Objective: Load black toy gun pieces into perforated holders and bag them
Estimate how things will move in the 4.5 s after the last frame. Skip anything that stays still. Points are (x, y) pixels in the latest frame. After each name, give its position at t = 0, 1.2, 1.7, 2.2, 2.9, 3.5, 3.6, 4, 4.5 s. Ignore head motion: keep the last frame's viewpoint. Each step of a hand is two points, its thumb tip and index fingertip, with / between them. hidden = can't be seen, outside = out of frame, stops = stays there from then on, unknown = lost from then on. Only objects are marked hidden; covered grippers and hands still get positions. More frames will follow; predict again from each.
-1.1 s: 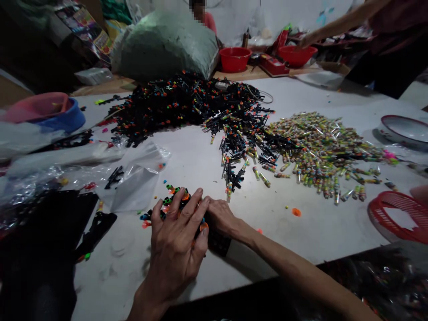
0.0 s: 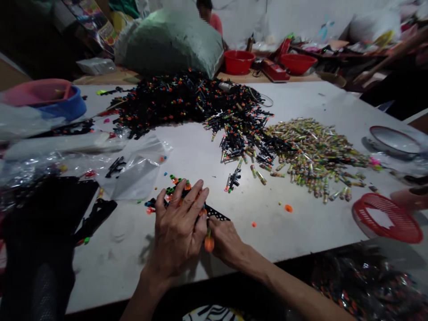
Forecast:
black toy gun: (233, 178) (212, 214) hidden hidden hidden hidden hidden hidden hidden
black toy gun: hidden hidden (233, 157) (224, 179) (222, 188) (210, 190) (203, 208) hidden hidden
black toy gun: hidden hidden hidden hidden hidden hidden hidden (267, 154) (236, 188)
left hand: (205, 213)/(211, 190) (207, 220)/(220, 197) (203, 208)/(217, 192) (204, 204)/(218, 190) (205, 210)/(219, 190) stops
right hand: (213, 235)/(206, 230) (206, 222)/(202, 217) (245, 153)/(242, 154) (229, 202)/(232, 199) (226, 210)/(228, 204) (203, 208)/(204, 205) (205, 208)/(204, 202) (267, 156)/(264, 156) (240, 199)/(241, 204)

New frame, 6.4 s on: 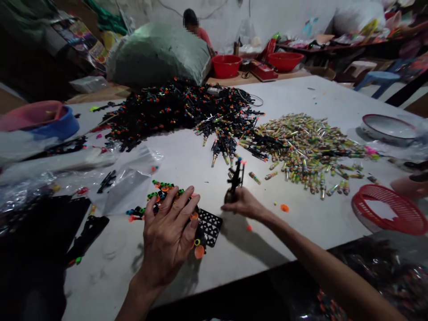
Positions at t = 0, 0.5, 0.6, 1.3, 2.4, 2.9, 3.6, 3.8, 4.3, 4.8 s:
black toy gun: (235, 181) (202, 222) (203, 225) hidden hidden hidden hidden hidden hidden hidden
black toy gun: hidden hidden hidden (240, 174) (214, 200) hidden hidden hidden hidden hidden
black toy gun: hidden hidden hidden hidden hidden hidden (246, 181) (248, 193) (250, 193) (228, 218)
left hand: (193, 219)/(201, 197) (203, 229)/(202, 197) (208, 233)/(205, 198) (200, 223)/(207, 200) (202, 222)/(206, 207) (198, 217)/(207, 195) (201, 220)/(208, 196) stops
right hand: (225, 205)/(227, 201) (205, 231)/(203, 226) (211, 222)/(208, 217) (247, 189)/(242, 190) (204, 215)/(202, 211) (253, 142)/(251, 137) (254, 201)/(240, 196) (261, 204)/(254, 199) (259, 209)/(257, 203) (212, 233)/(211, 224)

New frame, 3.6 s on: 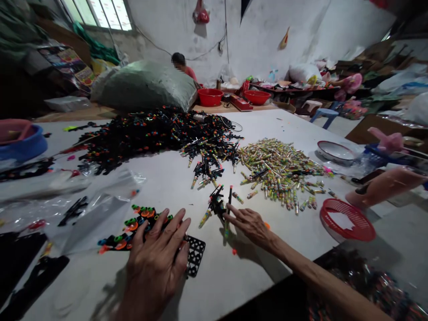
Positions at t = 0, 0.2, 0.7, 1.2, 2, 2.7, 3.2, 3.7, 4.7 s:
black toy gun: (229, 202) (232, 214) (233, 214) (212, 242) (184, 287) hidden hidden hidden hidden
black toy gun: (214, 202) (214, 202) (214, 202) (214, 202) (205, 205) (192, 248) hidden hidden hidden
black toy gun: (220, 210) (220, 210) (220, 210) (220, 210) (220, 210) (220, 210) (214, 213) (206, 213) hidden
left hand: (184, 247)/(192, 220) (184, 246)/(193, 221) (183, 247)/(192, 223) (186, 245)/(193, 223) (189, 249)/(194, 223) (188, 254)/(194, 221) (195, 260)/(200, 247) (188, 259)/(196, 251) (188, 257)/(200, 230)
right hand: (238, 221)/(224, 217) (244, 224)/(238, 220) (243, 230)/(241, 224) (196, 262)/(195, 252) (204, 218)/(207, 218) (194, 256)/(191, 253) (224, 221)/(224, 217) (196, 236)/(195, 230) (218, 199)/(217, 199)

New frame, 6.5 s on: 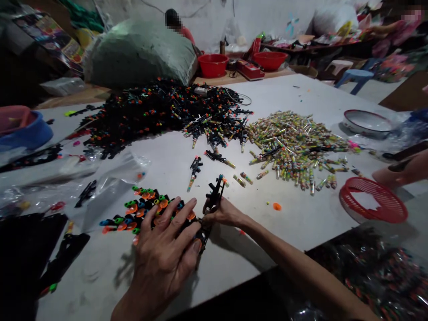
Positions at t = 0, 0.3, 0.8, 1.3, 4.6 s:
black toy gun: (215, 194) (202, 216) hidden hidden hidden
black toy gun: (217, 158) (217, 158) (219, 156) (225, 200) hidden
left hand: (200, 238)/(205, 226) (198, 237)/(206, 212) (195, 240)/(207, 213) (195, 241)/(207, 214) (42, 283)/(67, 294)
right hand: (206, 219)/(207, 211) (202, 224)/(200, 223) (232, 171)/(230, 170) (211, 223)/(213, 214) (150, 176)/(164, 170)

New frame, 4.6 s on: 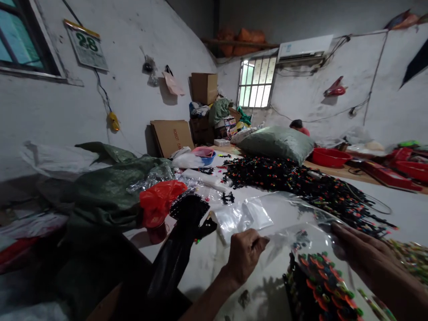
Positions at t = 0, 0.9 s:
clear plastic bag: (298, 245) (279, 287)
left hand: (269, 239)/(262, 253) (309, 250)/(303, 228)
right hand: (331, 228)/(328, 228) (313, 236)/(318, 247)

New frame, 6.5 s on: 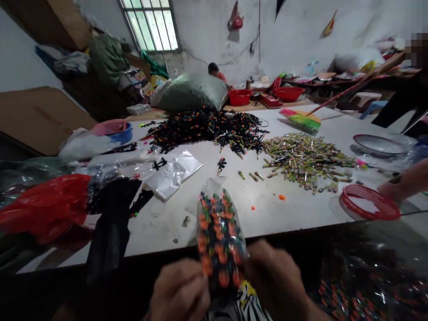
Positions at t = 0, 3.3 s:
black perforated holder: (219, 250) (224, 192)
clear plastic bag: (219, 236) (237, 209)
left hand: (201, 277)/(207, 277) (257, 279)/(262, 272)
right hand: (248, 262)/(243, 268) (264, 267)/(254, 248)

